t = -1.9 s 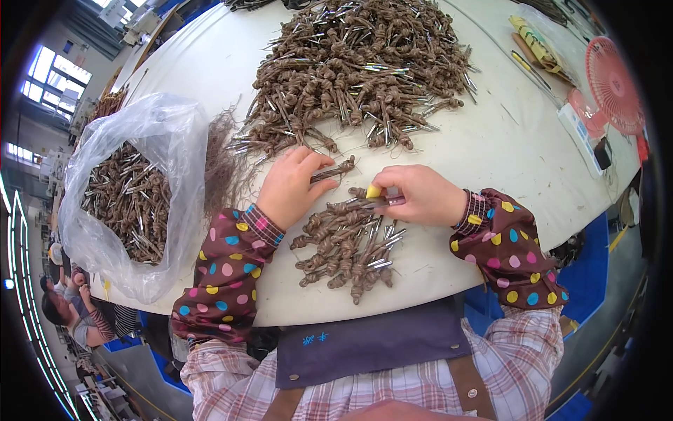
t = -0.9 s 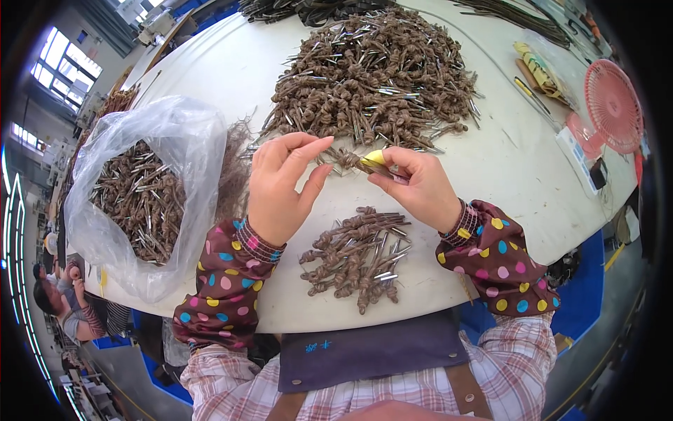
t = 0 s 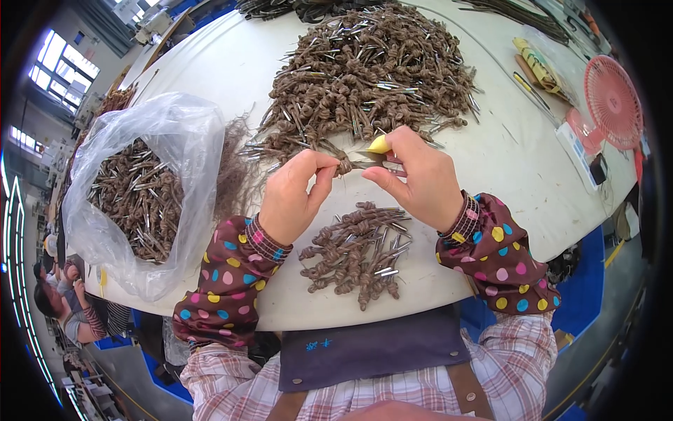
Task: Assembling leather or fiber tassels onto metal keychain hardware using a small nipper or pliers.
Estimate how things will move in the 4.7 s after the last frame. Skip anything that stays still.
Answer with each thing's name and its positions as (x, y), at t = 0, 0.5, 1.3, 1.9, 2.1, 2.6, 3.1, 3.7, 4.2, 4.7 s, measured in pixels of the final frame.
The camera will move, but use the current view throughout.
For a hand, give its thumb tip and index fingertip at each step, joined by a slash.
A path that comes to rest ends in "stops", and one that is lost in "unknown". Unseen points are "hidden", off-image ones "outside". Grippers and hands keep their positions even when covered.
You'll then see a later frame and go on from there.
small metal thread snips: (379, 158) (355, 172) (378, 167) (376, 173) (377, 170) (364, 174) (375, 168) (375, 175) (378, 169) (377, 167)
brown knotted cord tassel with metal tips: (351, 165) (349, 171) (355, 167) (344, 179) (346, 176) (348, 178) (346, 201) (341, 185) (352, 172) (355, 177)
left hand: (330, 169)/(330, 162) (337, 172)/(337, 166) (329, 168)/(345, 152) (324, 164)/(325, 161) (330, 167)/(327, 163) (339, 175)/(336, 171) (318, 161)/(316, 158) (332, 196)/(333, 174) (340, 183)/(346, 162) (344, 179)/(353, 164)
right hand: (366, 171)/(381, 148) (364, 181)/(379, 177) (366, 178)/(364, 177) (364, 181)/(366, 157) (362, 178)/(372, 158) (359, 183)/(377, 172) (366, 177)/(382, 165) (366, 186)/(372, 162) (366, 180)/(368, 163) (364, 178)/(361, 163)

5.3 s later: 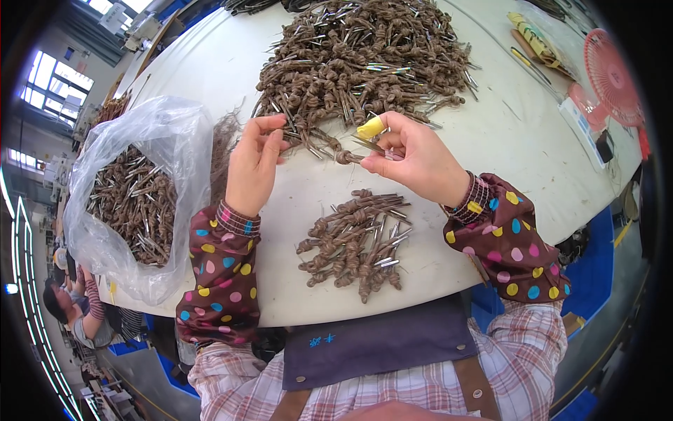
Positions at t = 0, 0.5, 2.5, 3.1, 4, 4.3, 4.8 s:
small metal thread snips: (375, 148) (369, 162) (364, 176) (359, 181) (381, 166) (376, 185) (369, 191)
brown knotted cord tassel with metal tips: (350, 158) (347, 169) (341, 171) (340, 182) (342, 172) (345, 180) (351, 191)
left hand: (280, 135)/(282, 126) (355, 191)/(343, 153) (329, 169)/(328, 166) (332, 172)/(330, 170) (325, 165)/(341, 177) (335, 178)/(347, 175) (341, 191)/(347, 183)
right hand: (366, 163)/(366, 137) (358, 178)/(362, 147) (352, 185)/(371, 170) (353, 192)/(369, 171) (382, 162)/(375, 148) (388, 172)/(378, 169) (382, 176)/(371, 175)

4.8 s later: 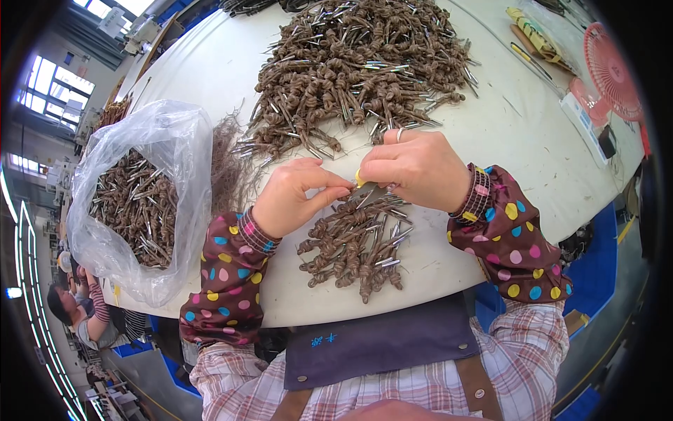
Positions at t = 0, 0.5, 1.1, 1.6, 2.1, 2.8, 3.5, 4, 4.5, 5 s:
small metal thread snips: (370, 191) (375, 190) (366, 172) (366, 178) (362, 179) (375, 165) (362, 182) (365, 174) (366, 180) (368, 157)
brown knotted cord tassel with metal tips: (351, 192) (354, 206) (328, 164) (334, 170) (336, 172) (346, 169) (338, 171) (326, 168) (334, 169) (348, 180)
left hand: (341, 191)/(347, 182) (348, 201)/(348, 198) (328, 169)/(322, 166) (337, 177)/(331, 174) (340, 179)/(334, 176) (334, 175)/(329, 170) (330, 164)/(329, 163) (326, 167)/(321, 164) (338, 178)/(332, 173) (335, 181)/(331, 177)
right hand: (383, 175)/(372, 174) (385, 174)/(370, 174) (354, 187)/(368, 166) (354, 186)/(373, 174) (354, 187)/(372, 176) (357, 183)/(371, 166) (368, 177)/(355, 168) (348, 183)/(363, 165) (352, 187)/(370, 175) (354, 170)/(357, 152)

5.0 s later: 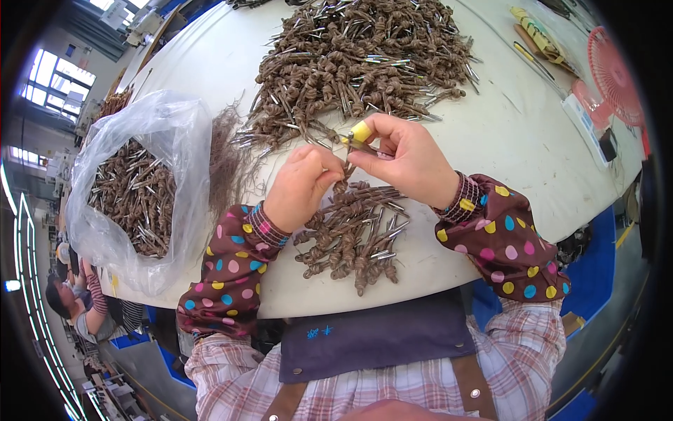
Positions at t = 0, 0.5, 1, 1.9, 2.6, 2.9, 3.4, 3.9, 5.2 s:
small metal thread snips: (367, 149) (375, 160) (378, 167) (373, 179) (366, 197) (382, 169) (392, 143) (402, 119) (372, 143)
brown knotted cord tassel with metal tips: (346, 172) (359, 183) (366, 190) hidden hidden hidden hidden hidden hidden
brown knotted cord tassel with metal tips: (326, 131) (326, 131) (326, 131) (326, 131) (335, 129) (320, 139) (327, 150) (323, 155) (344, 143)
brown knotted cord tassel with metal tips: hidden hidden hidden hidden hidden hidden hidden (395, 149) (338, 228)
left hand: (334, 173)/(330, 169) (327, 195)/(318, 174) (290, 199)/(290, 189) (296, 169)/(295, 154) (332, 144)/(337, 128) (306, 158)/(311, 149) (309, 159)/(315, 153) (298, 155)/(306, 149) (315, 153)/(320, 142)
right hand: (353, 161)/(356, 144) (361, 171)/(361, 155) (375, 177)/(373, 165) (372, 190)/(370, 176) (364, 211)/(366, 193) (372, 183)/(374, 150) (338, 135)/(338, 121) (384, 135)/(392, 110) (360, 153)/(365, 140)

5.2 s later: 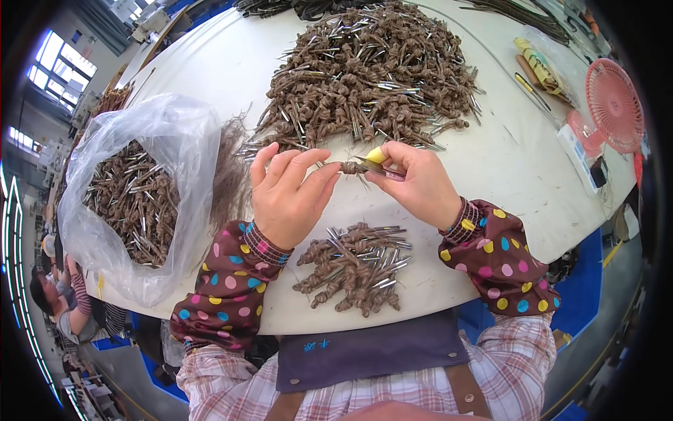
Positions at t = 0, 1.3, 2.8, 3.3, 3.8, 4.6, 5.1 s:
small metal thread snips: (381, 169) (358, 183) (373, 176) (363, 177) (371, 175) (359, 177) (361, 173)
brown knotted cord tassel with metal tips: (356, 168) (355, 192) (341, 183) stops
left hand: (325, 175)/(332, 165) (337, 182)/(334, 178) (324, 174)/(320, 171) (331, 179)/(328, 176) (323, 174)/(316, 168) (329, 179)/(326, 178) (329, 178)/(326, 175)
right hand: (369, 178)/(374, 166) (360, 190)/(380, 177) (360, 185)/(374, 165) (346, 185)/(366, 171) (358, 181)/(375, 169) (344, 184)/(364, 171) (343, 181)/(365, 170)

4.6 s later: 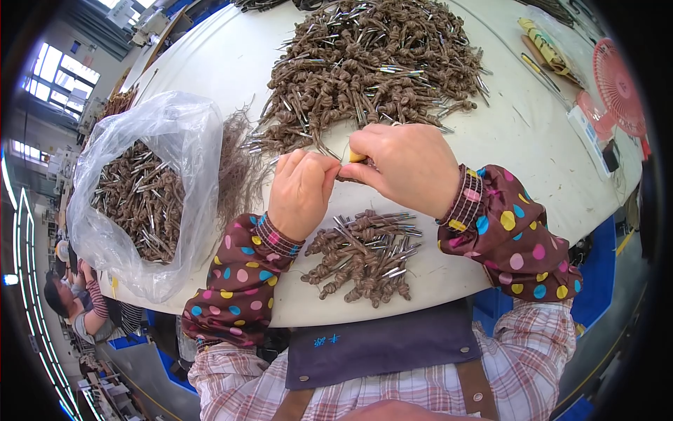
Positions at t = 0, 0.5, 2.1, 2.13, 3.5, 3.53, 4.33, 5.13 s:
small metal thread snips: (364, 162) (365, 159) (386, 156) (386, 158) (376, 181) (376, 181) (381, 148) (378, 164)
brown knotted cord tassel with metal tips: (341, 176) (340, 172) (357, 191) (359, 192) (349, 170) (349, 170) (354, 192) (354, 156)
left hand: (334, 166)/(330, 165) (334, 165)/(330, 162) (347, 182)/(350, 186) (348, 184)/(351, 187) (347, 180)/(344, 175) (347, 181)/(344, 175) (351, 184)/(348, 183) (350, 174)/(342, 161)
right hand: (348, 170)/(368, 156) (348, 167)/(370, 155) (371, 172)/(373, 156) (370, 173)/(372, 157) (364, 187)/(384, 179) (364, 188)/(383, 179) (365, 161)/(362, 140) (371, 161)/(374, 118)

